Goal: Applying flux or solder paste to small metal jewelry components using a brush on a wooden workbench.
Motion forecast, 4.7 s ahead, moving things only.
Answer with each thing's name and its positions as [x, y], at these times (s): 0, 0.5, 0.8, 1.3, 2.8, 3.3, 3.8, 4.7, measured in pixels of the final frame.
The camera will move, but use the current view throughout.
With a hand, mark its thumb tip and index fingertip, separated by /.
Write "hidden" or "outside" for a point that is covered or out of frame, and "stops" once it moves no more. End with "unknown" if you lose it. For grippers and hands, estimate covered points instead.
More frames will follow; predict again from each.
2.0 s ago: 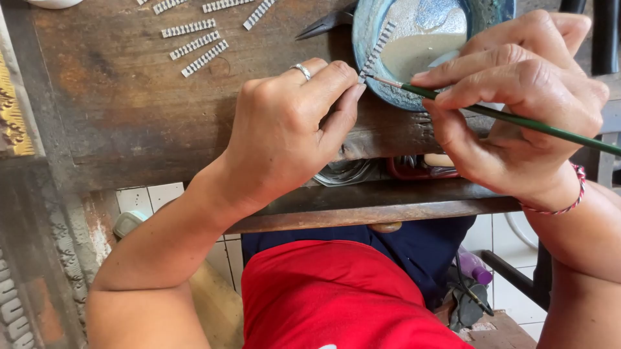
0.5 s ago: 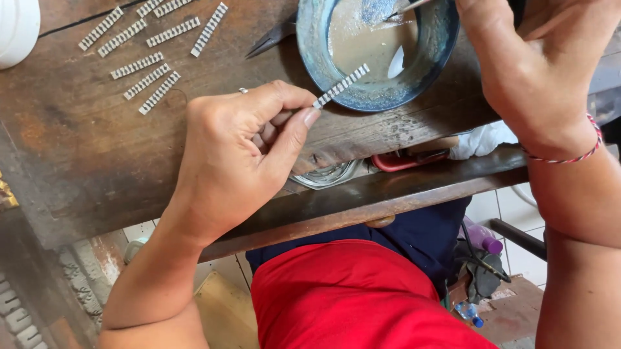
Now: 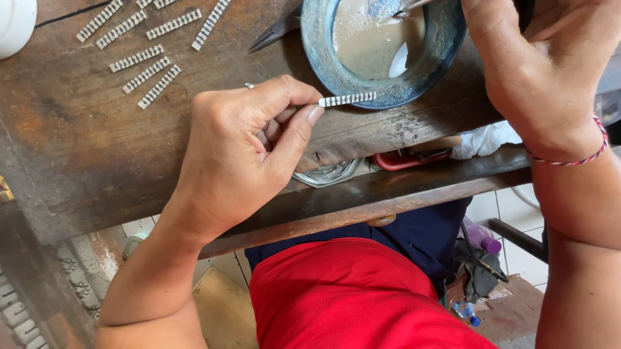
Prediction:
small segmented silver strip: [347, 99] [348, 103] [344, 106] [344, 106] [341, 91] [341, 87] [339, 91] [336, 93]
thin green-handled paintbrush: hidden [441, 1] [467, 60] [469, 67] hidden hidden outside [467, 53]
left hand: [317, 108]/[317, 122] [316, 105]/[315, 117] [311, 105]/[314, 114] [314, 104]/[313, 113] [306, 92]/[311, 102] [305, 87]/[308, 97] [299, 92]/[305, 102] [298, 93]/[300, 104]

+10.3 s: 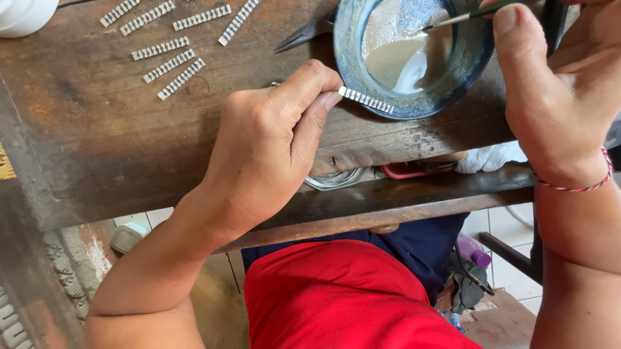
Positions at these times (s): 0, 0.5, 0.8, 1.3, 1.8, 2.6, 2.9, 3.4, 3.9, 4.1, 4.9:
small segmented silver strip: [367, 100] [365, 101] [362, 102] [364, 102] [365, 101] [366, 101] [368, 101] [367, 99] [365, 96] [365, 95] [361, 67]
thin green-handled paintbrush: [485, 11] [488, 51] [491, 81] [493, 93] [489, 89] [486, 92] [487, 92] [507, 73] [526, 57] [514, 54] [495, 128]
left hand: [329, 93]/[333, 102] [330, 94]/[331, 102] [330, 97]/[329, 105] [332, 95]/[330, 107] [334, 95]/[331, 107] [332, 93]/[333, 102] [335, 93]/[333, 103] [334, 95]/[335, 106] [322, 107]/[321, 115] [324, 108]/[317, 121] [324, 92]/[323, 100]

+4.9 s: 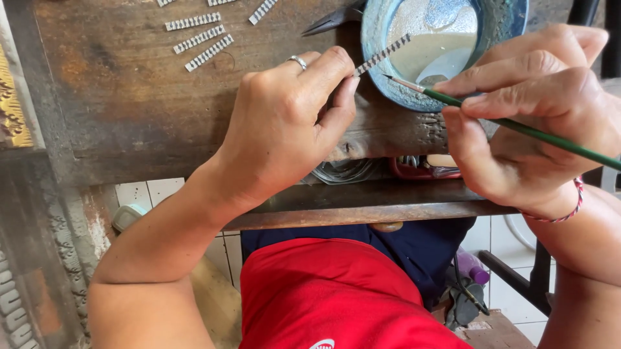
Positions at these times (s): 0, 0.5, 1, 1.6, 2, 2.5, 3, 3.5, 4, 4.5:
thin green-handled paintbrush: [509, 123] [508, 144] [516, 156] [509, 152] [507, 150] [507, 150] [503, 150] [505, 148] [505, 144] [502, 143]
left hand: [344, 76]/[343, 84] [352, 85]/[349, 91] stops
right hand: [451, 103]/[470, 114] [445, 108]/[459, 122] [434, 111]/[446, 126] [433, 109]/[438, 121] [431, 108]/[438, 118] [433, 111]/[437, 120] [431, 108]/[434, 119] [431, 111]/[437, 121] [439, 105]/[441, 116] [435, 105]/[440, 114]

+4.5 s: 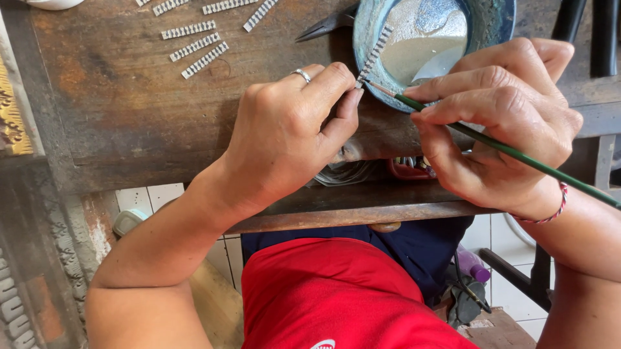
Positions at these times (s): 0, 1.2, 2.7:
right hand: [426, 105]/[432, 114] [427, 102]/[434, 115] [437, 105]/[454, 108]

